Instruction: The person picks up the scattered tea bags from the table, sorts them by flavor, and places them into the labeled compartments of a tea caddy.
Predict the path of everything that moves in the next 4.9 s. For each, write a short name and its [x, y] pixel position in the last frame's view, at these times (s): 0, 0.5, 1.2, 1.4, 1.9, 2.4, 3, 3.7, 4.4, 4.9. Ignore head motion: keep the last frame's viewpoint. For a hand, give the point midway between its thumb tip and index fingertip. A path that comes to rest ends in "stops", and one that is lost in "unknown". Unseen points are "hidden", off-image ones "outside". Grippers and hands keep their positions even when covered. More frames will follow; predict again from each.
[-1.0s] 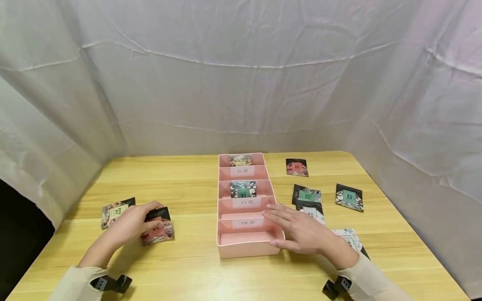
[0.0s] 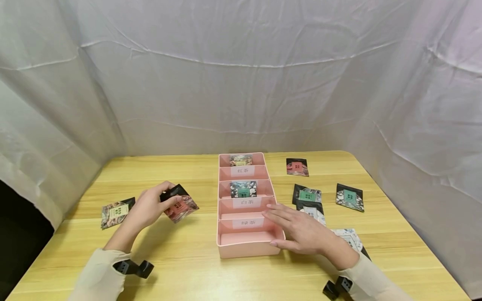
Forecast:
red and black tea bag: [179, 204] [190, 194] [198, 191] [198, 192] [200, 195] [201, 197] [198, 196] [205, 188] [220, 186] [226, 176]
left hand: [181, 197] [191, 188] [196, 181] [197, 181] [200, 185] [200, 190] [200, 187] [208, 179] [220, 179] [223, 169]

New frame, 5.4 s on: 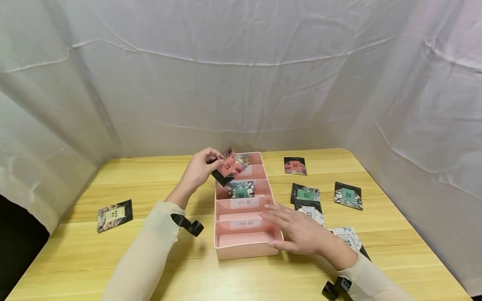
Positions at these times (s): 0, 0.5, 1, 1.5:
red and black tea bag: [228, 167] [232, 161] [237, 161] hidden
left hand: [224, 160] [229, 155] [234, 154] unknown

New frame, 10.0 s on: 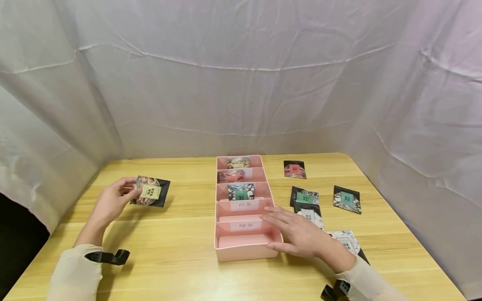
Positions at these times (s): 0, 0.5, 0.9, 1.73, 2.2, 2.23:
yellow and black tea bag: [151, 191] [168, 181] [180, 172] [200, 158] [209, 152] [210, 152]
left hand: [142, 184] [159, 172] [174, 162] [196, 146] [206, 141] [207, 140]

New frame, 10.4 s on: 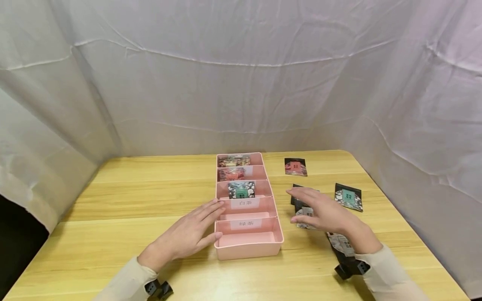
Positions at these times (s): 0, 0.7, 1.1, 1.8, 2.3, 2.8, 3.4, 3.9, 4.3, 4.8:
white and black tea bag: [343, 245] [343, 245] [343, 245] [347, 247] [347, 244] [341, 233] [333, 225] [325, 216] [317, 208] [299, 194]
right hand: [290, 206] [309, 211] [325, 223] [337, 235] [338, 235] [335, 225] [330, 215] [325, 206] [319, 198] [305, 183]

